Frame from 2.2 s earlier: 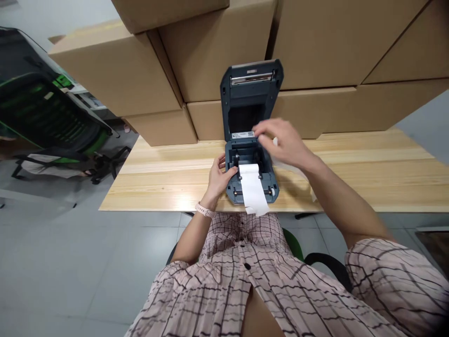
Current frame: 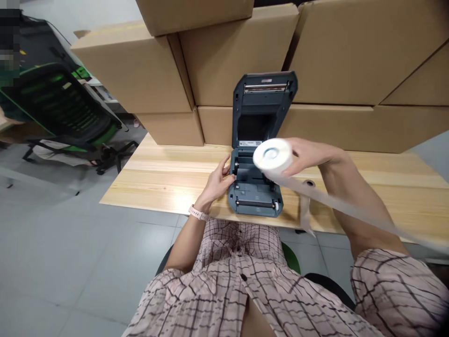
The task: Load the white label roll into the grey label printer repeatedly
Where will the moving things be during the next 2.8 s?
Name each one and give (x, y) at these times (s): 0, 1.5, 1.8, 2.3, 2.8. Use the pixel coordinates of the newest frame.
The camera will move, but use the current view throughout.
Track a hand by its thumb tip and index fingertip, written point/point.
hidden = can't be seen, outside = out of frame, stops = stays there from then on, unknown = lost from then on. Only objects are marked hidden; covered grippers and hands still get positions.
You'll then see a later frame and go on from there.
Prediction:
large white label roll: (273, 157) (253, 171) stops
left hand: (237, 178)/(231, 155) (237, 176)/(235, 158) (237, 176)/(235, 159) (252, 196)/(231, 170) (252, 206)/(225, 175)
right hand: (272, 164)/(262, 150) (237, 225)/(236, 197) (240, 224)/(238, 196) (260, 204)/(251, 193) (322, 76)/(273, 83)

